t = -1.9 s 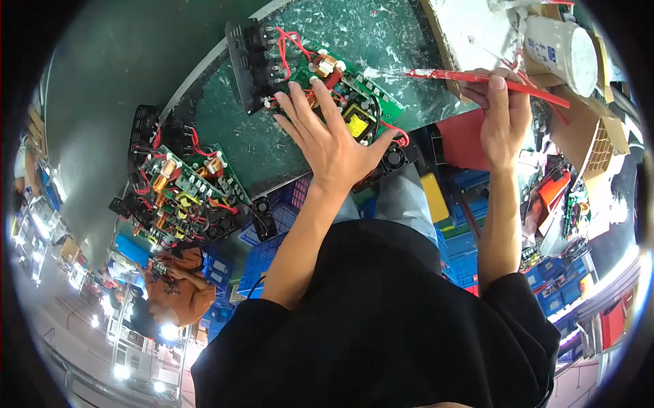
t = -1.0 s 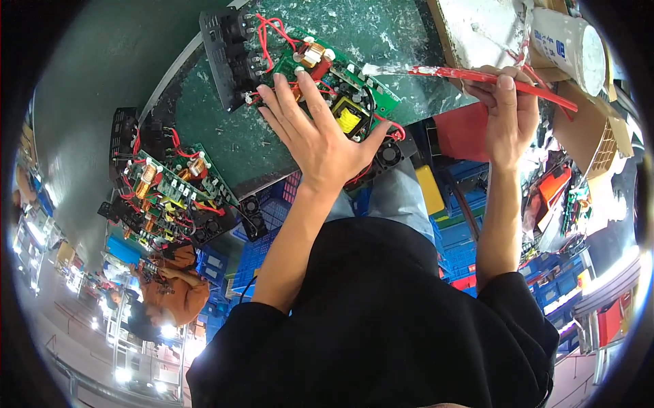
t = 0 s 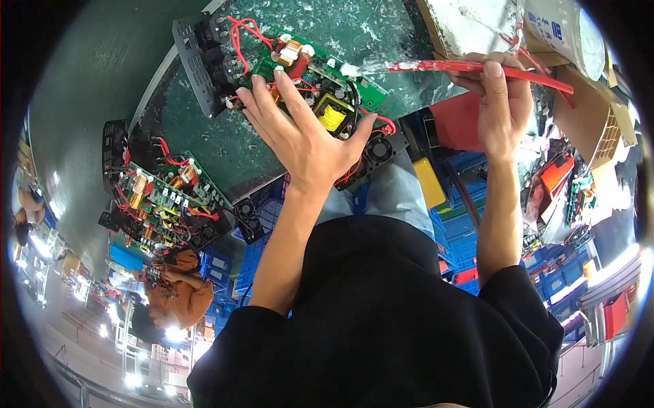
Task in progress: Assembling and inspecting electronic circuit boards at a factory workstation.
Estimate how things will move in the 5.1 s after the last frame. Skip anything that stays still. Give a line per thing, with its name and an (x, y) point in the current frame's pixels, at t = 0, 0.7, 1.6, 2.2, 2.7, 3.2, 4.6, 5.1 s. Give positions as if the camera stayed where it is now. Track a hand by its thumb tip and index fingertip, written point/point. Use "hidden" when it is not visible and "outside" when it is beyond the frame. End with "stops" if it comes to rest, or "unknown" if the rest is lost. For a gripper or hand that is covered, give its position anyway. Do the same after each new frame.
red-handled paste brush: (465, 66) (466, 72) (476, 81) (504, 73) (517, 42) stops
green circuit board with wired fan and socket panels: (312, 94) (313, 95) (309, 94) (307, 93) (311, 80) (329, 63) (314, 85) (305, 92)
right hand: (499, 66)/(486, 55) (506, 71)/(492, 59) (512, 79)/(499, 68) (549, 90)/(539, 75) (504, 53)/(486, 41) (394, 88)/(408, 92) (305, 105)/(303, 94) (314, 111)/(319, 80)

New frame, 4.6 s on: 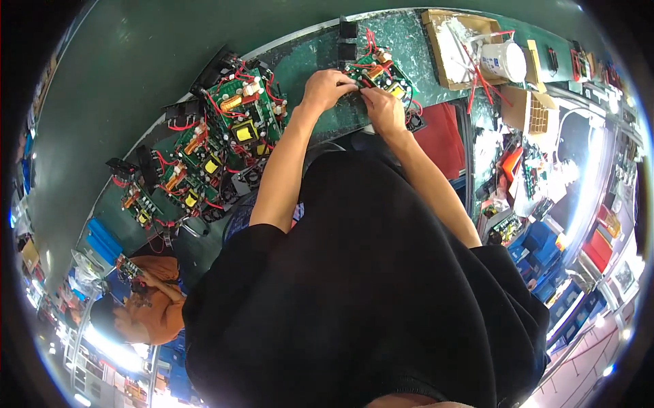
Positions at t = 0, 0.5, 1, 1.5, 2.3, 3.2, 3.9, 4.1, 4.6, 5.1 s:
green circuit board with wired fan and socket panels: (384, 80) (380, 81) (383, 82) (385, 77) (378, 83) (137, 206) (138, 207) (136, 217) (125, 233) (125, 233)
left hand: (358, 87)/(353, 82) (361, 89)/(354, 83) (369, 98)/(354, 81) (373, 99)/(353, 79) (388, 114)/(390, 105) (192, 241)/(161, 242) (144, 228)/(145, 223) (138, 243)/(140, 238) (132, 257)/(134, 253) (213, 98)/(208, 116)
right hand: (365, 97)/(365, 90) (373, 100)/(382, 81) (383, 111)/(387, 92) (381, 107)/(387, 89) (416, 111)/(410, 113) (222, 266)/(218, 255) (296, 149)/(299, 149) (302, 153)/(305, 154) (361, 139)/(358, 142) (256, 155)/(275, 147)

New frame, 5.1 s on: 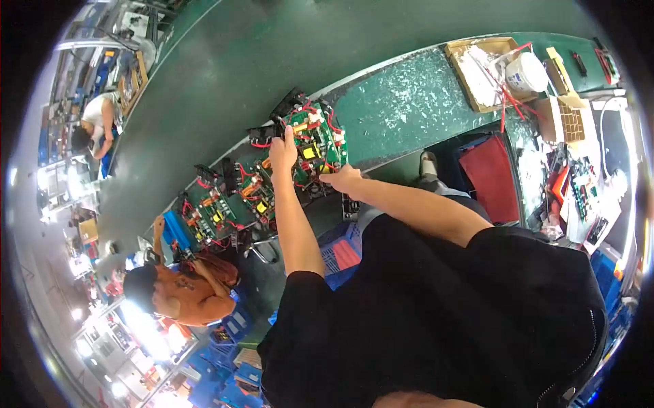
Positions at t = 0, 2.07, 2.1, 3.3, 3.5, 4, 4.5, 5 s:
green circuit board with wired fan and socket panels: (309, 142) (431, 109) (431, 110) (426, 114) stops
left hand: (290, 127)/(286, 142) (421, 137)/(435, 96) (420, 137)/(435, 96) (406, 138)/(422, 94) (405, 139)/(421, 94) (403, 137)/(417, 93) (398, 128)/(404, 110) (402, 127)/(406, 110)
right hand: (323, 177)/(342, 175) (451, 117)/(450, 115) (450, 117)/(449, 116) (438, 107)/(439, 108) (437, 102)/(437, 104) (435, 100)/(437, 101) (414, 144)/(419, 136) (410, 135)/(418, 127)

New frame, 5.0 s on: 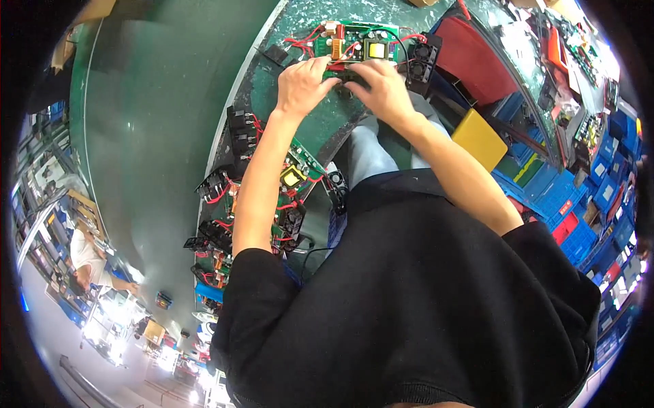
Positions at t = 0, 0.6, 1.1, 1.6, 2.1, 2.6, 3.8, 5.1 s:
left hand: (341, 78)/(332, 57) (350, 88)/(341, 55) (369, 84)/(370, 36) (388, 97)/(364, 88) (383, 100)/(362, 116) (425, 120)/(420, 118) (417, 88)/(415, 84) (409, 70)/(414, 73)
right hand: (355, 84)/(358, 68) (379, 83)/(386, 69) (380, 86)/(383, 70) (412, 86)/(421, 58) (431, 68)/(416, 45) (429, 118)/(409, 115) (425, 83)/(421, 76) (419, 76)/(417, 70)

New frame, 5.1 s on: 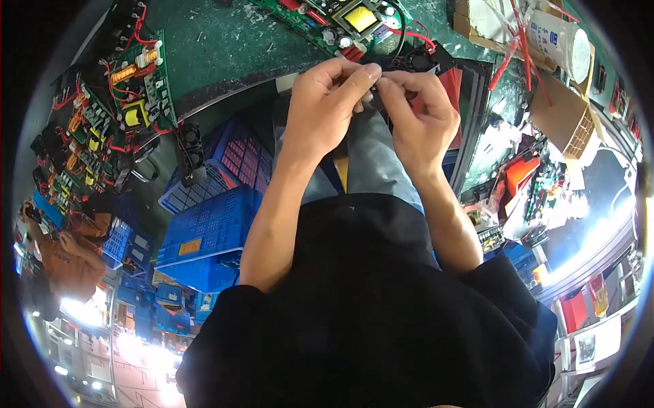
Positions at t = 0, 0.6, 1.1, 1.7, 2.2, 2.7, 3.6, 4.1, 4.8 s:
green circuit board with wired fan and socket panels: (341, 13) (352, 14) (374, 7) outside outside outside outside outside outside
left hand: (377, 71)/(378, 77) (358, 63)/(352, 60) (362, 67)/(357, 68) (332, 61)/(331, 62) (343, 62)/(341, 63) (355, 56)/(352, 58) (363, 61)/(358, 62) (368, 59)/(362, 59) (369, 59)/(363, 59)
right hand: (381, 86)/(387, 78) (387, 48)/(387, 39) (401, 33)/(387, 29) (410, 35)/(389, 30) (417, 43)/(394, 31) (403, 29)/(394, 25) (408, 25)/(387, 25) (411, 33)/(391, 25) (404, 21)/(395, 19)

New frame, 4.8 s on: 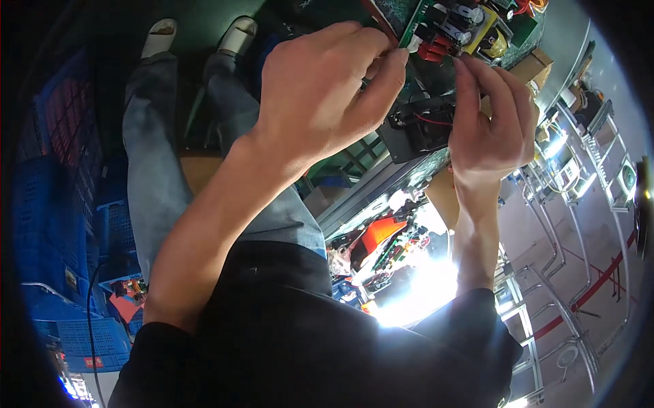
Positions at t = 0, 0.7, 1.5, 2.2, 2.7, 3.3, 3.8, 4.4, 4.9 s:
green circuit board with wired fan and socket panels: (473, 24) (476, 25) (477, 22) (476, 26) (479, 22) (464, 32) (470, 30) (472, 29) (460, 1)
left hand: (398, 59)/(385, 51) (380, 58)/(370, 55) (372, 53)/(349, 67) (408, 91)/(413, 82) (437, 104)/(444, 81) (415, 76)/(423, 63) (390, 67)/(376, 64) (385, 65)/(375, 57) (431, 131)/(413, 108)
right hand: (469, 66)/(475, 60) (468, 71)/(477, 67) (471, 70)/(479, 60) (477, 84)/(490, 82) (455, 107)/(471, 96) (470, 83)/(481, 78) (458, 69)/(468, 66) (458, 72)/(464, 65) (479, 142)/(478, 132)

